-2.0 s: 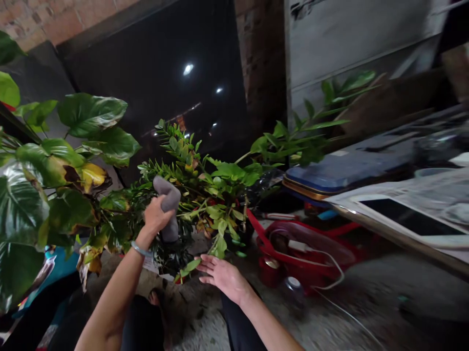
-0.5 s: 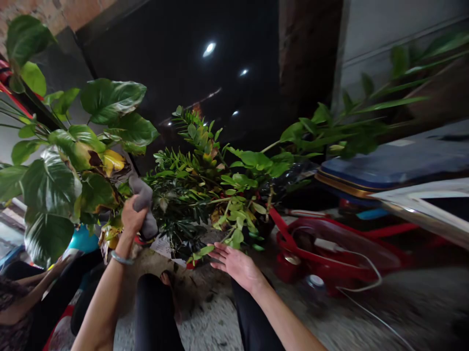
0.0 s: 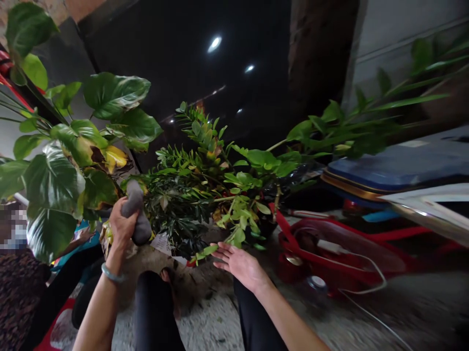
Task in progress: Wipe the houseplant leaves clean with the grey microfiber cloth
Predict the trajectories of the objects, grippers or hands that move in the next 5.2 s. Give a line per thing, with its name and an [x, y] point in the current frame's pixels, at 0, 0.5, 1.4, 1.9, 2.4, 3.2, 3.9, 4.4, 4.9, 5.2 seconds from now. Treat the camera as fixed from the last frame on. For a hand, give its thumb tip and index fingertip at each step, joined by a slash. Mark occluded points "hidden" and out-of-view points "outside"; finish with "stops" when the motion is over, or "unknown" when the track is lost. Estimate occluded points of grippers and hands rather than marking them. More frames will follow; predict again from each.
grey and yellow microfiber cloth: [137, 210] [151, 221] [188, 215] [190, 235] [151, 230] [156, 220] [202, 239] [196, 251] [179, 252] [150, 235]
left hand: [139, 213]/[135, 205] [152, 222]/[152, 208] [187, 212]/[188, 198] [186, 229]/[188, 214] [149, 225]/[147, 213] [158, 230]/[157, 216] [197, 236]/[203, 223] [188, 251]/[196, 240] [174, 263]/[179, 247] [150, 235]/[149, 221]
right hand: [232, 247]/[221, 244] [234, 247]/[223, 245] [237, 247]/[224, 244] [237, 247]/[225, 245] [237, 247]/[224, 245] [234, 248]/[222, 245] [237, 248]/[226, 247] [236, 249]/[224, 246] [237, 251]/[225, 247] [237, 249]/[229, 251]

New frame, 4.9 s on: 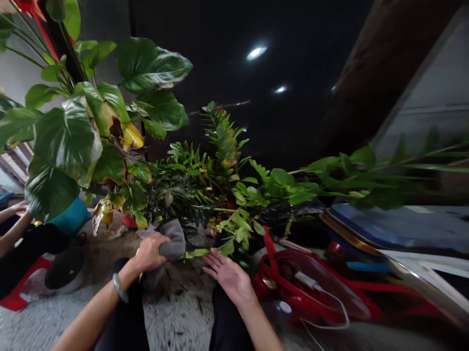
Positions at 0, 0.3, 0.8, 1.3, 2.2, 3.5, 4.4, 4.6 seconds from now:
grey and yellow microfiber cloth: [169, 244] [146, 221] [149, 219] [152, 204] [202, 246] [144, 185] [167, 258] [163, 202]
left hand: [162, 253]/[169, 240] [146, 221]/[147, 207] [148, 218]/[148, 205] [153, 209]/[151, 196] [196, 239]/[207, 227] [140, 193]/[145, 181] [165, 258]/[172, 245] [161, 208]/[163, 195]
right hand: [226, 257]/[213, 251] [226, 256]/[217, 255] [232, 257]/[221, 255] [232, 257]/[219, 253] [234, 258]/[224, 255] [228, 256]/[216, 253] [232, 258]/[221, 255] [235, 257]/[223, 255]

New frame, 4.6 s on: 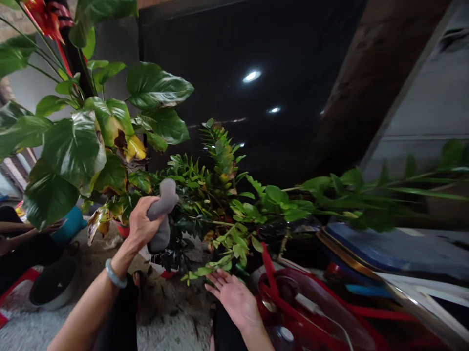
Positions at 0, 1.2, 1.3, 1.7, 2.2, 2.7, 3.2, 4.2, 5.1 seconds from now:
grey and yellow microfiber cloth: [163, 213] [185, 228] [180, 259] [155, 216] [151, 222] [147, 213] [153, 225] [193, 212] [164, 282]
left hand: [160, 218]/[162, 205] [181, 240]/[189, 229] [176, 258]/[187, 248] [154, 229]/[158, 216] [150, 229]/[150, 216] [146, 220]/[145, 208] [152, 229]/[151, 216] [189, 225]/[194, 212] [158, 268]/[165, 255]

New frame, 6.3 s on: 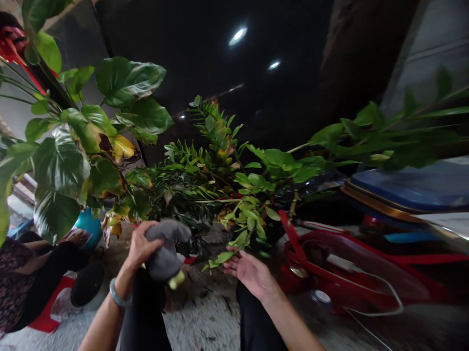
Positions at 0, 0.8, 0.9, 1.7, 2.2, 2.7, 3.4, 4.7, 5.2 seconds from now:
grey and yellow microfiber cloth: [166, 249] [165, 228] [182, 248] [197, 209] [165, 221] [154, 229] [150, 211] [194, 268] [173, 270]
left hand: [161, 242]/[161, 229] [162, 231]/[168, 218] [174, 244]/[184, 232] [190, 213]/[202, 198] [161, 217]/[169, 202] [149, 223]/[153, 208] [146, 213]/[144, 200] [198, 263]/[204, 249] [167, 261]/[161, 256]
right hand: [239, 253]/[230, 249] [236, 253]/[227, 249] [237, 253]/[228, 250] [238, 252]/[230, 248] [240, 252]/[232, 248] [234, 255]/[226, 251] [234, 255]/[225, 250] [236, 254]/[227, 250] [208, 291]/[207, 274]

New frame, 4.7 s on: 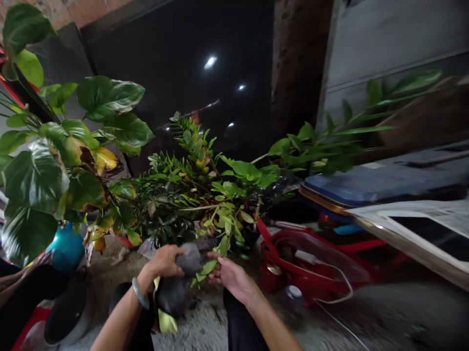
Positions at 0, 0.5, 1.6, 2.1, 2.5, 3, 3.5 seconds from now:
grey and yellow microfiber cloth: [180, 277] [159, 281] [174, 327] [173, 282] [167, 264] [176, 265] [175, 256]
left hand: [183, 271]/[188, 256] [152, 272]/[147, 268] unknown
right hand: [217, 259]/[209, 256] [193, 300]/[192, 282] outside/[177, 304] [186, 284]/[192, 284] [166, 275]/[177, 258] [181, 286]/[185, 270] [175, 270]/[182, 255]

